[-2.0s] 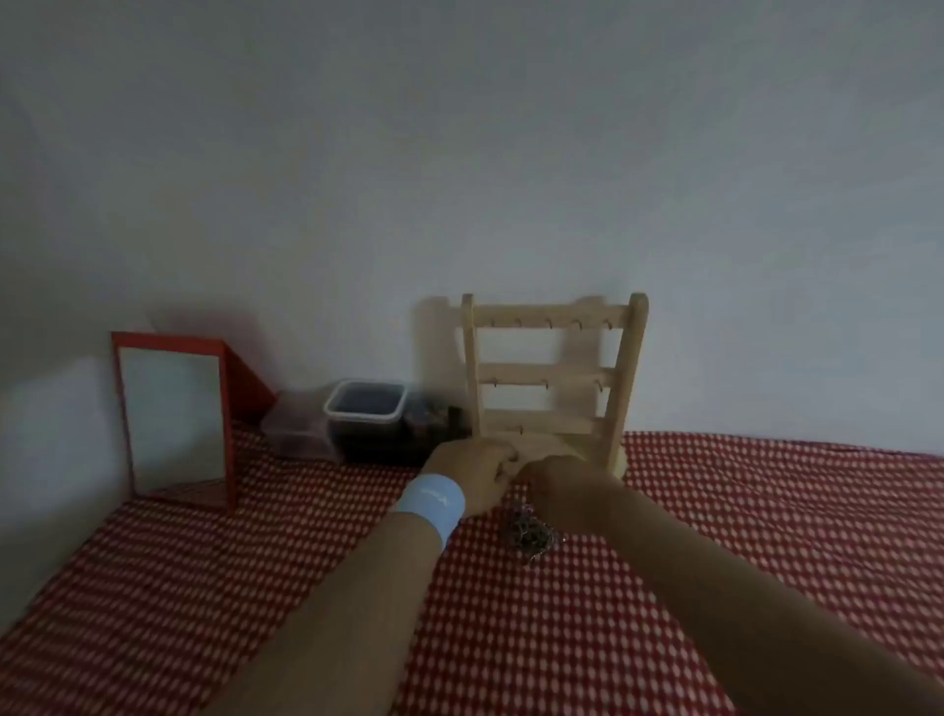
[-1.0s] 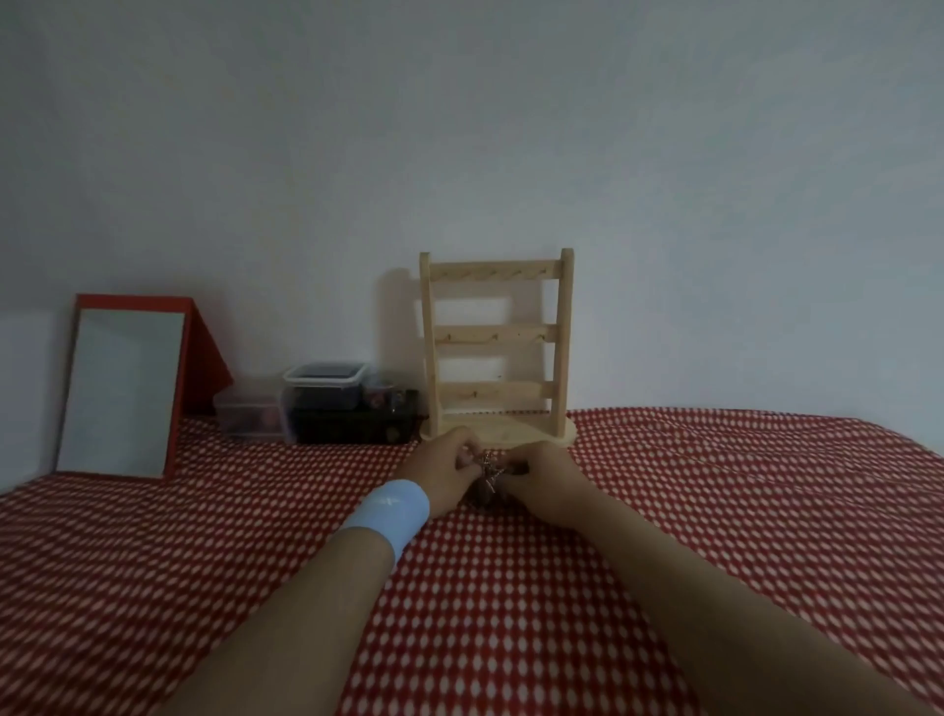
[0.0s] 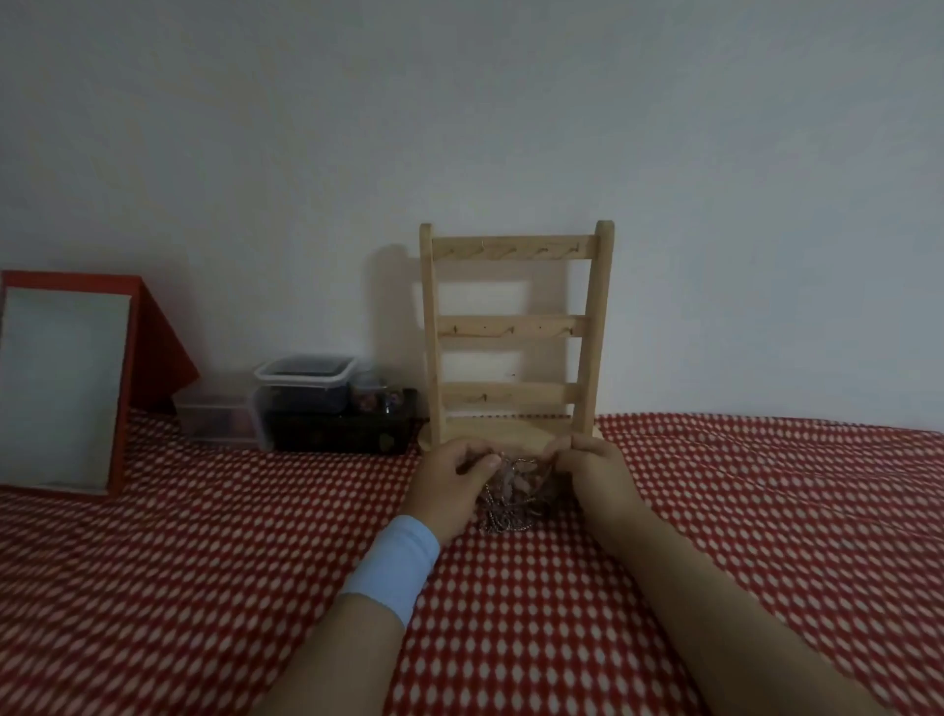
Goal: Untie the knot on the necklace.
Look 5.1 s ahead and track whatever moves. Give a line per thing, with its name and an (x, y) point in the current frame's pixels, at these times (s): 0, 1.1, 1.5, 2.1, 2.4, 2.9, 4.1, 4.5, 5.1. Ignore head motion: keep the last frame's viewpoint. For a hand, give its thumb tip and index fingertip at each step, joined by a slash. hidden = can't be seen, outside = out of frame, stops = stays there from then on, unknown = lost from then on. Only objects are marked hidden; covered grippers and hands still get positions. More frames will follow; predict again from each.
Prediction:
tangled silver chain necklace with leaf pendant: (515, 495) (516, 494) (516, 493) (512, 491) (509, 489) (523, 487) (504, 484) stops
left hand: (492, 455)/(500, 450) (510, 415)/(519, 440) (491, 409)/(504, 427) (492, 429)/(502, 440) (495, 429)/(506, 422) (485, 419)/(500, 402) (497, 399)/(498, 387) (481, 405)/(490, 415) (491, 396)/(491, 396)
right hand: (558, 467)/(541, 469) (512, 417)/(503, 454) (517, 423)/(512, 452) (515, 430)/(510, 437) (503, 430)/(514, 446) (511, 411)/(523, 433) (489, 422)/(487, 412) (507, 416)/(495, 434) (502, 422)/(503, 426)

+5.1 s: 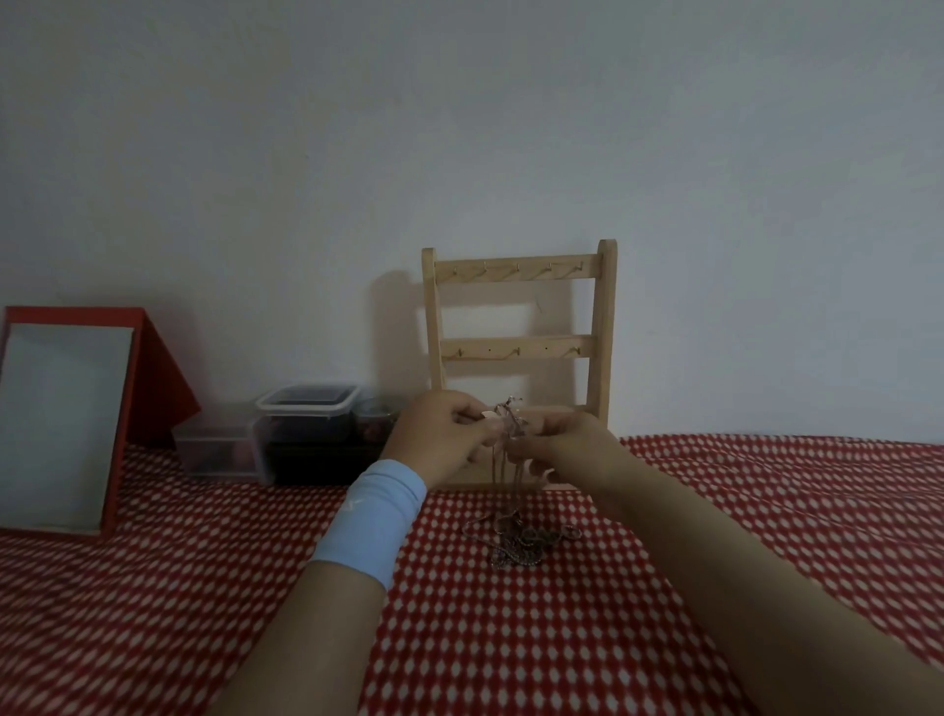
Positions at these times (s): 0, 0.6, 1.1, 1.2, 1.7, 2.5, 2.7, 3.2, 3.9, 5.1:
left hand: (499, 420)/(499, 420) (507, 427)/(509, 420) (478, 438)/(494, 432) (475, 439)/(496, 432) (479, 422)/(490, 410) (422, 429)/(438, 422) (441, 464)/(449, 462) (487, 416)/(480, 446) (511, 428)/(517, 457) (469, 497)/(456, 507)
right hand: (511, 448)/(512, 451) (536, 456)/(513, 456) (504, 442)/(499, 462) (499, 442)/(492, 452) (521, 406)/(523, 453) (516, 451)/(521, 481) (513, 447)/(507, 468) (496, 462)/(526, 495) (504, 469)/(487, 479) (506, 458)/(494, 455)

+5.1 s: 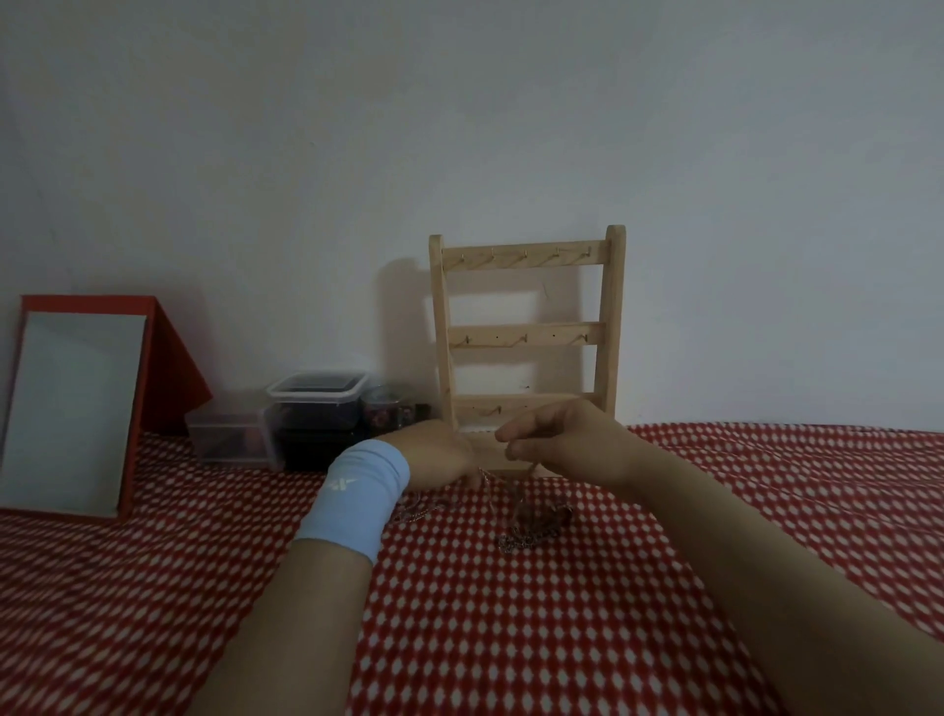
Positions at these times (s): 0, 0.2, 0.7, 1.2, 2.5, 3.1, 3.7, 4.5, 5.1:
tangled silver chain necklace with leaf pendant: (513, 508) (504, 498) (507, 513) (504, 496) (507, 492) (512, 497) (487, 484) (492, 487) (477, 496)
left hand: (476, 482)/(464, 492) (481, 419)/(473, 442) (461, 460)/(473, 449) (493, 448)/(509, 448) (503, 422)/(509, 442) (521, 436)/(527, 427) (474, 384)/(494, 405) (487, 405)/(494, 413) (469, 426)/(462, 462)
right hand: (513, 444)/(501, 441) (509, 479)/(505, 482) (511, 433)/(512, 453) (521, 433)/(513, 441) (523, 408)/(510, 413) (511, 399)/(516, 432) (521, 412)/(508, 430) (506, 435)/(496, 433) (530, 403)/(509, 409)

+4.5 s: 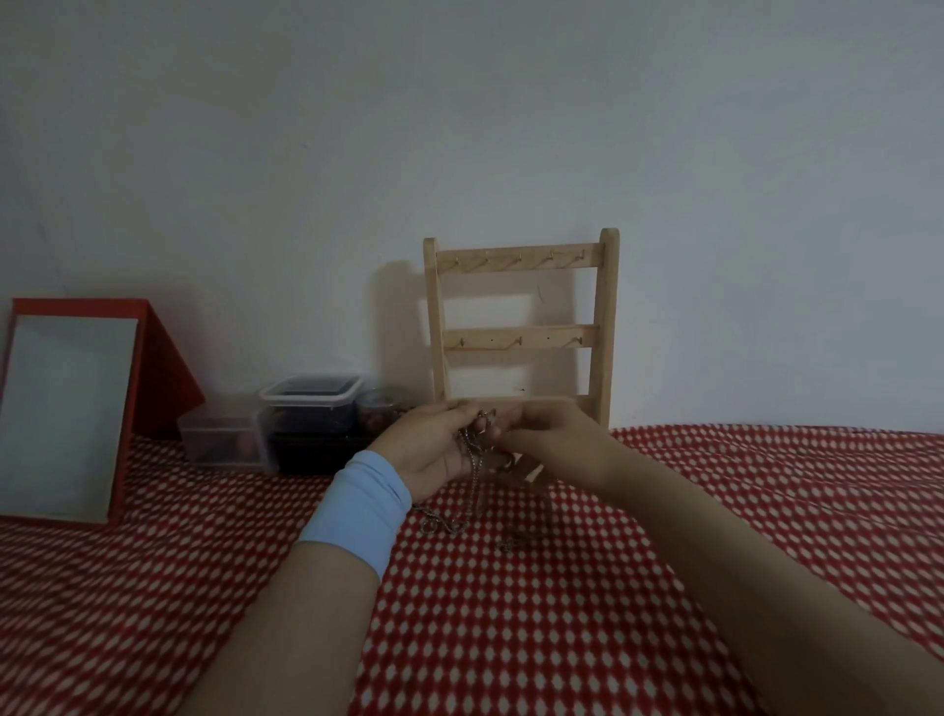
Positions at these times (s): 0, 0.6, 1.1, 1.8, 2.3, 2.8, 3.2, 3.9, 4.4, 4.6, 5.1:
tangled silver chain necklace with leaf pendant: (487, 490) (471, 499) (486, 499) (496, 505) (494, 500) (493, 502) (480, 506) (488, 520) (510, 497) (509, 501) (492, 500)
left hand: (481, 407)/(489, 416) (464, 429)/(456, 465) (472, 445)/(486, 466) (494, 431)/(496, 467) (513, 465)/(522, 429) (491, 418)/(494, 425) (434, 400)/(447, 414) (495, 506)/(488, 500) (498, 428)/(505, 445) (511, 428)/(513, 418) (478, 395)/(490, 401)
right hand: (501, 438)/(491, 436) (525, 405)/(504, 412) (546, 397)/(526, 409) (522, 451)/(520, 472) (516, 426)/(484, 437) (539, 428)/(522, 438) (544, 444)/(561, 459) (496, 500)/(494, 493) (516, 405)/(500, 406) (512, 405)/(496, 400) (511, 451)/(502, 452)

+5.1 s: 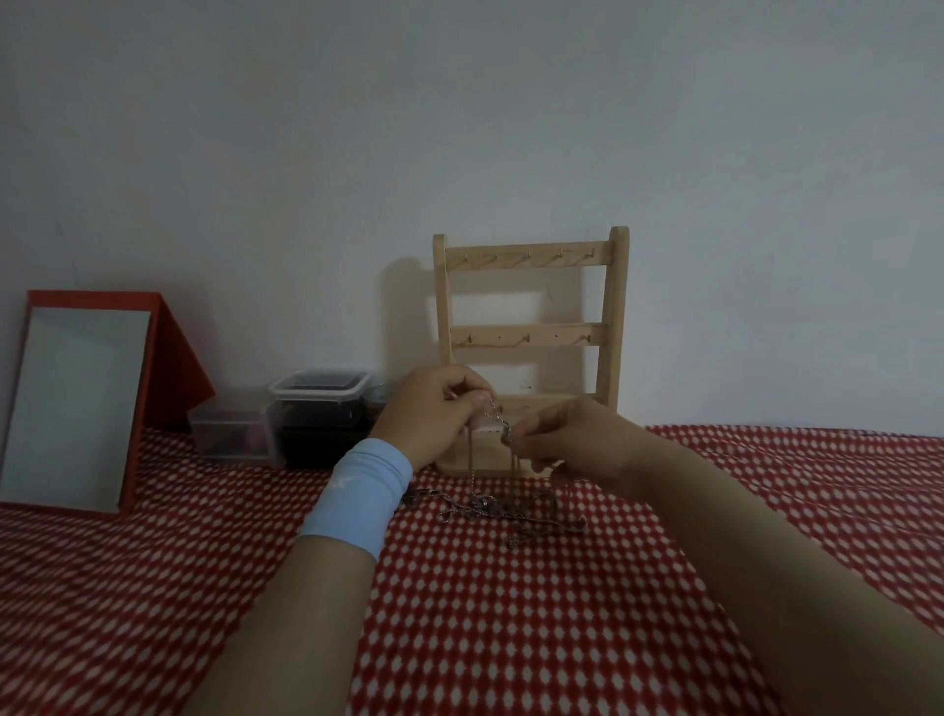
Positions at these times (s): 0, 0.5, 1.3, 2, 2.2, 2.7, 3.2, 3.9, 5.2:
tangled silver chain necklace with leaf pendant: (499, 496) (514, 493) (501, 489) (497, 495) (498, 502) (515, 513) (496, 500) (504, 508) (496, 530)
left hand: (486, 392)/(498, 398) (517, 411)/(519, 411) (468, 395)/(470, 417) (475, 405)/(481, 414) (474, 433)/(480, 436) (507, 516)/(503, 499) (490, 460)/(484, 478) (487, 482)/(503, 482) (498, 439)/(515, 440)
right hand: (518, 448)/(509, 449) (522, 384)/(520, 425) (523, 400)/(538, 406) (533, 413)/(557, 411) (541, 421)/(547, 414) (523, 500)/(519, 500) (547, 450)/(563, 460) (518, 438)/(511, 450) (501, 455)/(505, 457)

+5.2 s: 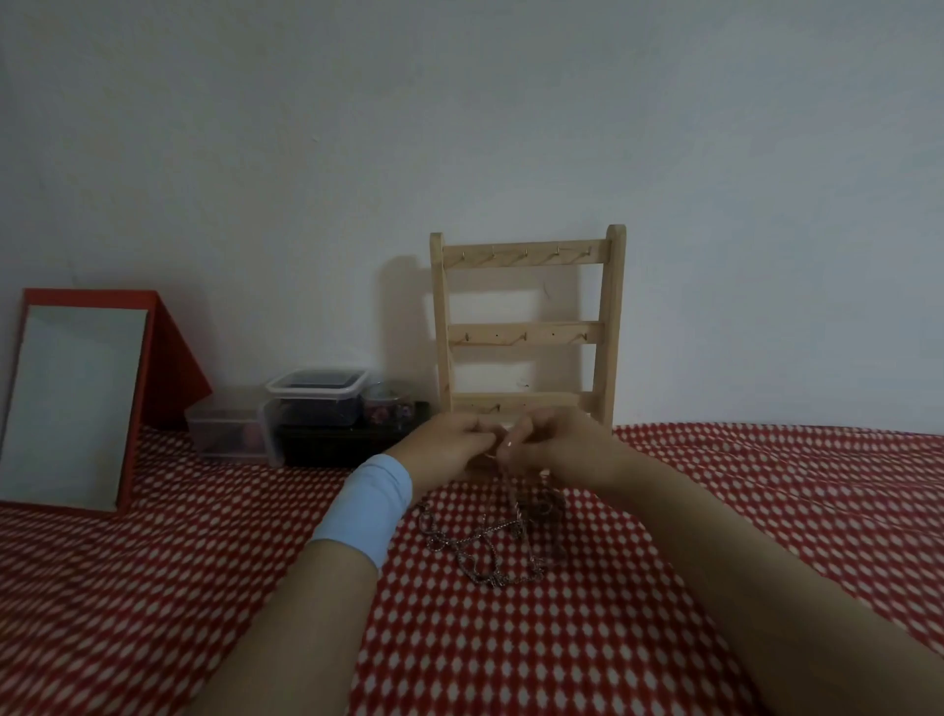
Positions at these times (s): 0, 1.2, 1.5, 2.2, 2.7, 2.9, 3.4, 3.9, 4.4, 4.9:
tangled silver chain necklace with leaf pendant: (493, 527) (453, 525) (454, 522) (443, 514) (442, 514) (442, 516) (451, 510) (447, 518) (458, 515) (472, 514)
left hand: (496, 437)/(513, 438) (496, 472)/(509, 487) (500, 453)/(509, 457) (482, 448)/(497, 459) (466, 432)/(484, 433) (480, 446)/(482, 458) (507, 434)/(507, 448) (486, 467)/(492, 467) (467, 410)/(470, 437) (484, 456)/(477, 464)
right hand: (498, 453)/(502, 455) (551, 484)/(544, 481) (505, 465)/(485, 465) (514, 455)/(504, 475) (513, 453)/(508, 456) (512, 439)/(511, 450) (505, 472)/(477, 443) (496, 462)/(503, 466) (509, 422)/(529, 464) (519, 408)/(530, 447)

